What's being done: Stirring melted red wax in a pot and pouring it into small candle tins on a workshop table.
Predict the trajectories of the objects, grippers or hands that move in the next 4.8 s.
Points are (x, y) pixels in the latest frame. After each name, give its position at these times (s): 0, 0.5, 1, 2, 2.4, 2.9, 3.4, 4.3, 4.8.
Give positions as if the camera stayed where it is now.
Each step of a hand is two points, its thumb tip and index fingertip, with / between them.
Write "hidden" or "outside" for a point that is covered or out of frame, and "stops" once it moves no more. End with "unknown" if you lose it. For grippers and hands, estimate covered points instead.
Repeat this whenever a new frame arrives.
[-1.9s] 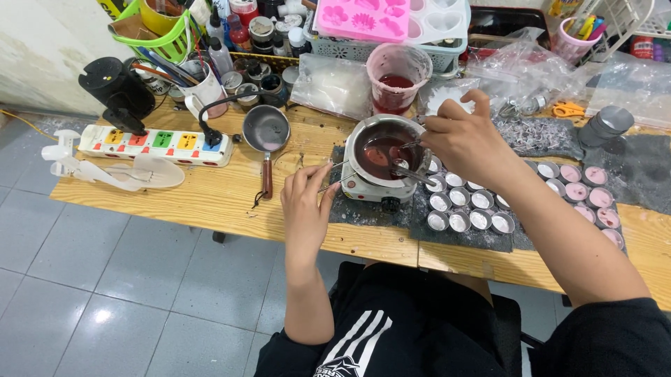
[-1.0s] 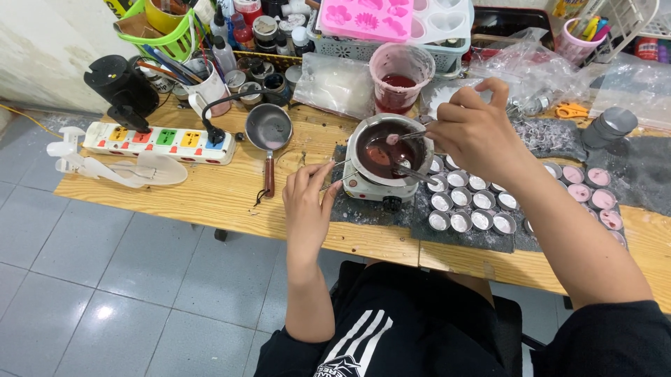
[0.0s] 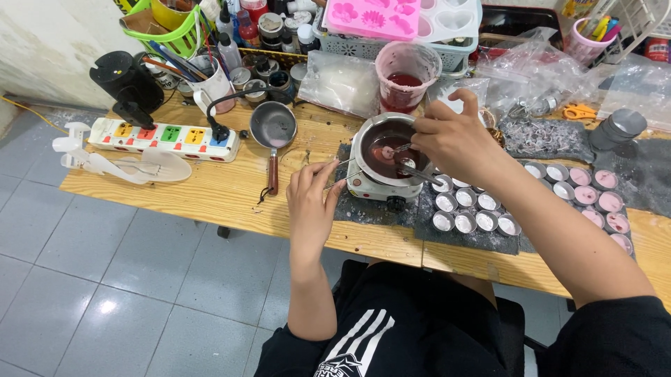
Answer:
metal tweezers: (406, 147) (406, 147) (406, 150) (415, 142) (481, 140) (586, 137) (614, 150) (666, 174) (632, 230)
small wax-coated wick tab: (387, 153) (388, 153) (390, 152) (394, 149) (456, 145) hidden hidden hidden hidden
right hand: (421, 149)/(416, 145) (421, 149)/(417, 144) (418, 150)/(420, 145) (430, 143)/(434, 139) (496, 148)/(497, 141) (585, 139)/(592, 139) (605, 146)/(606, 147) (642, 159)/(642, 167) (640, 218)/(649, 224)

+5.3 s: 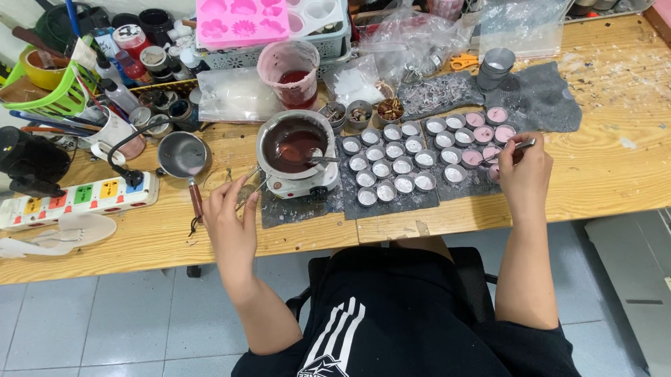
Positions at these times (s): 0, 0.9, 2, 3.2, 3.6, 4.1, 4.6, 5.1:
metal tweezers: (507, 152) (366, 102) (401, 137) hidden hidden hidden hidden hidden
metal spoon: (323, 159) (323, 159) (323, 159) (317, 137) (325, 146) (316, 152) (321, 129) (317, 136)
tealight tin with pink wax: (472, 158) (324, 127) (298, 143) (298, 143) (301, 148) (302, 157) (296, 168) (282, 158)
right hand: (508, 142)/(512, 143) (369, 95)/(371, 87) (397, 144)/(395, 132) (331, 139)/(320, 133) (341, 118)/(334, 125) (332, 150)/(326, 151) (338, 127)/(333, 127) (328, 140)/(322, 133)

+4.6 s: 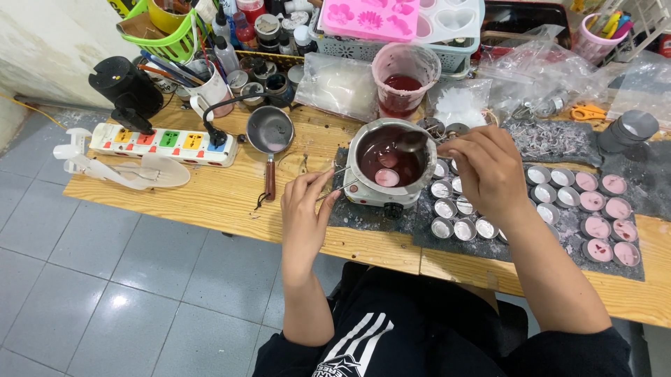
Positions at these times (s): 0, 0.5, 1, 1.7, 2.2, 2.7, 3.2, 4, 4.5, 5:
metal tweezers: hidden hidden hidden (500, 210) (500, 210) (500, 210) (489, 207) (429, 188) (407, 181) (393, 177)
metal spoon: (428, 146) (421, 151) (415, 158) (415, 167) (418, 146) (431, 154) stops
tealight tin with pink wax: (387, 177) (374, 162) (396, 152) (374, 163) (384, 159) (384, 158) (384, 158) (384, 158) (384, 158) (384, 153)
right hand: (451, 150)/(446, 149) (435, 160)/(432, 152) (455, 136)/(441, 141) (442, 161)/(430, 159) (442, 148)/(437, 145) (489, 190)/(492, 181) (488, 203)/(490, 193) (443, 145)/(452, 138) (399, 157)/(414, 149) (416, 147)/(426, 146)

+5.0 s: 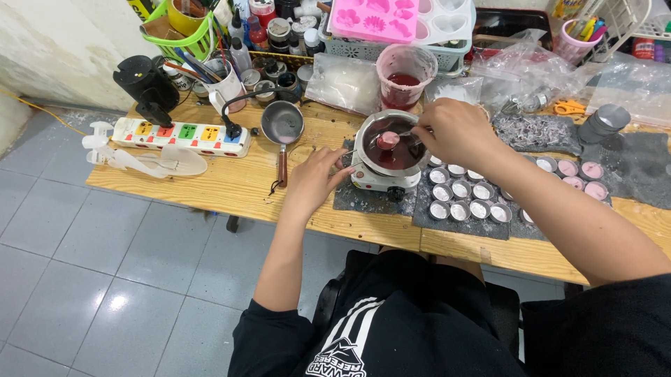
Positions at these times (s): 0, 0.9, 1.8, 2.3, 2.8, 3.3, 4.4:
metal tweezers: (409, 133) (427, 140) (474, 156) (480, 160) (500, 155) (629, 145) (598, 180)
tealight tin with pink wax: (388, 139) (399, 146) (415, 150) (418, 149) (425, 148) (538, 153) (533, 175)
right hand: (418, 132)/(427, 132) (428, 150)/(437, 149) (450, 165)/(455, 164) (454, 165)/(460, 162) (464, 159)/(471, 158) (581, 157)/(588, 158) (548, 181)/(555, 184)

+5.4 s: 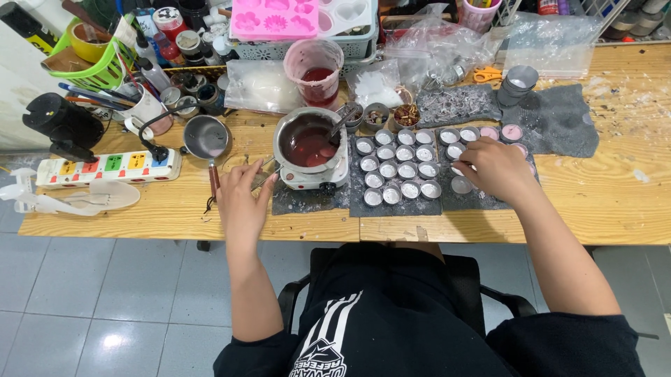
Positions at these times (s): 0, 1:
metal tweezers: (453, 161) (409, 182)
right hand: (457, 166)/(466, 165) (420, 185)/(420, 180)

